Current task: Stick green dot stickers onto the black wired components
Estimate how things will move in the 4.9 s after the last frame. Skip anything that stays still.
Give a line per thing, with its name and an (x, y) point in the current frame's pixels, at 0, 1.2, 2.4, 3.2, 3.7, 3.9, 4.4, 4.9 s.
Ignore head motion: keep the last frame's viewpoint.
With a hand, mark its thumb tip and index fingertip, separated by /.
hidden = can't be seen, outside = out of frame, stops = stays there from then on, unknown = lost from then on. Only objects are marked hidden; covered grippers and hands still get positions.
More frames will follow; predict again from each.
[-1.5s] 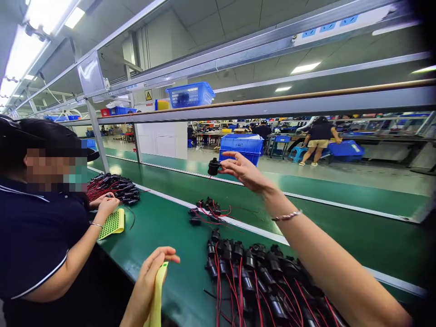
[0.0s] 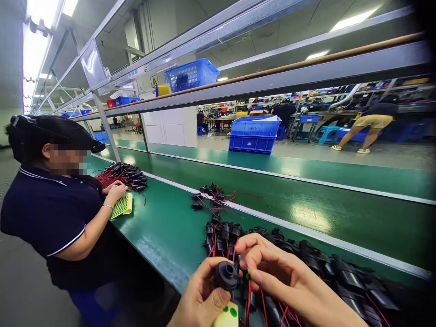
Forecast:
black wired pump component: (227, 275) (229, 281) (226, 281) (224, 287) (220, 295) (219, 270) (202, 223) (201, 223)
nearly empty yellow sticker backing sheet: (227, 316) (230, 322) (227, 318) (206, 311) outside (197, 319) (170, 303) (215, 289)
green dot sticker: (248, 276) hidden hidden hidden (224, 301) (222, 264) hidden hidden
left hand: (230, 293)/(234, 269) (233, 292)/(239, 273) (225, 292)/(229, 258) (223, 297)/(230, 269) (219, 306)/(234, 283) outside/(227, 298) (163, 249)/(167, 263) (203, 246)/(205, 255)
right hand: (244, 265)/(252, 281) (239, 280)/(245, 289) (231, 282)/(224, 277) (226, 290)/(220, 280) (228, 323)/(211, 296) (218, 263)/(213, 251) (196, 222)/(200, 221) (217, 248)/(219, 254)

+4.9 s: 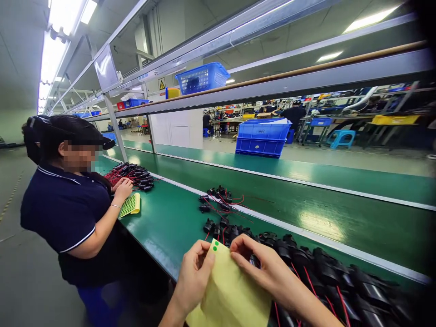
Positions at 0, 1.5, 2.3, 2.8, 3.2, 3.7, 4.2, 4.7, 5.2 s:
black wired pump component: hidden hidden (253, 262) (249, 286) (253, 286) stops
nearly empty yellow sticker backing sheet: (228, 292) (215, 275) (231, 313) (213, 318) (212, 318) (213, 318) (213, 319) (212, 311) (217, 314)
green dot sticker: (217, 243) hidden hidden (281, 270) (280, 290) hidden hidden hidden (261, 297)
green dot sticker: (215, 248) (196, 259) hidden hidden hidden hidden hidden hidden hidden
left hand: (215, 248)/(217, 257) (196, 258)/(191, 265) (258, 286)/(250, 250) (261, 303)/(253, 279) (261, 301)/(256, 279) (260, 301)/(258, 282) (255, 298)/(255, 277) stops
right hand: (230, 251)/(231, 257) (215, 201)/(217, 196) (273, 248)/(263, 223) (279, 265)/(280, 275) (274, 280)/(281, 294) (269, 290)/(278, 305) (271, 290)/(285, 307) (258, 291)/(258, 278) (263, 295)/(257, 279)

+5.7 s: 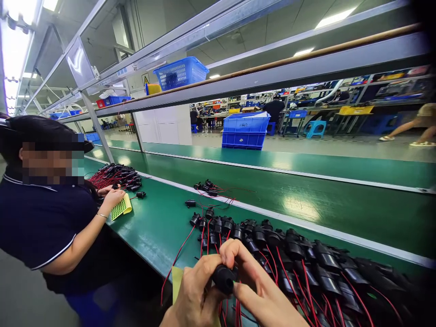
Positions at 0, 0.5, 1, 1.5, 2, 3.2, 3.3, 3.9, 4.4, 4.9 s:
black wired pump component: (223, 278) (215, 276) (212, 277) (181, 234) (189, 216) stops
black wired pump component: hidden hidden hidden hidden hidden (183, 202) (183, 202) (187, 202) (199, 196) (202, 275)
nearly empty yellow sticker backing sheet: (178, 284) (175, 289) (171, 293) (167, 298) hidden (210, 279) (210, 275) (179, 259) (170, 267) (199, 317)
left hand: (227, 288)/(231, 265) (218, 290)/(226, 277) (218, 293)/(225, 288) (176, 267)/(197, 266) unknown
right hand: (226, 275)/(228, 267) (231, 276)/(225, 281) (225, 285)/(217, 288) (184, 247)/(181, 230) (182, 220)/(184, 213) (203, 247)/(202, 250) (201, 248)/(199, 250) (185, 201)/(186, 195) (208, 200)/(199, 167) (239, 252)/(232, 241)

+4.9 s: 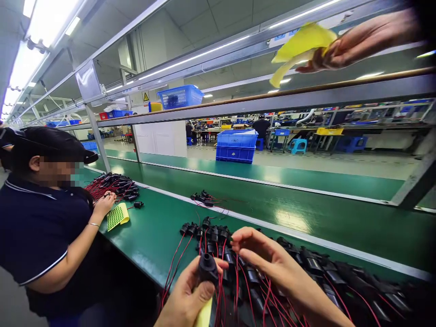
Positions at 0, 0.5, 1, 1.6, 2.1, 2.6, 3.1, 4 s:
black wired pump component: (208, 269) (204, 271) (200, 266) (201, 265) (207, 261) (210, 263) (210, 265) (209, 258)
nearly empty yellow sticker backing sheet: (204, 314) (196, 302) (194, 294) (202, 296) (209, 298) stops
green dot sticker: hidden (218, 256) (216, 254) (221, 261) (226, 268) hidden hidden (212, 268)
left hand: (214, 282)/(224, 274) (210, 290)/(218, 260) (207, 282)/(216, 262) (208, 282)/(217, 261) (220, 273)/(217, 258) (219, 272)/(209, 260) (220, 274)/(209, 261) (214, 277)/(211, 255)
right hand: (236, 253)/(230, 245) (219, 254)/(220, 260) (218, 251)/(218, 256) (219, 252)/(219, 259) (223, 259)/(231, 273) (222, 268)/(227, 281) (223, 268)/(228, 281) (218, 270)/(207, 255)

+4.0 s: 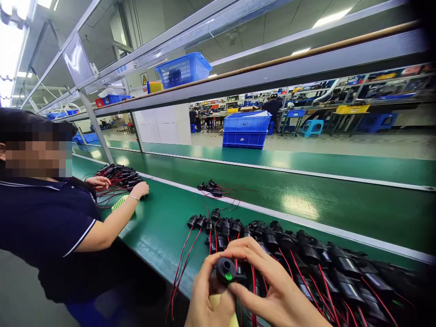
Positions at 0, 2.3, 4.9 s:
black wired pump component: (226, 270) (189, 217) hidden
nearly empty yellow sticker backing sheet: (223, 311) (20, 306) (287, 137)
left hand: (230, 285)/(224, 256) (121, 265)/(134, 270) unknown
right hand: (234, 277)/(221, 261) (180, 213)/(183, 210) (352, 30)/(346, 51)

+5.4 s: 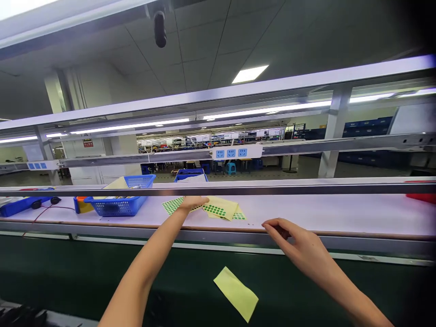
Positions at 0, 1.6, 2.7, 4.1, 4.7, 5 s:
yellow sheet of green dot stickers: (221, 208) outside outside stops
left hand: (210, 194)/(206, 199) outside outside outside outside outside
right hand: (265, 226)/(263, 228) outside outside outside outside/(151, 316) outside

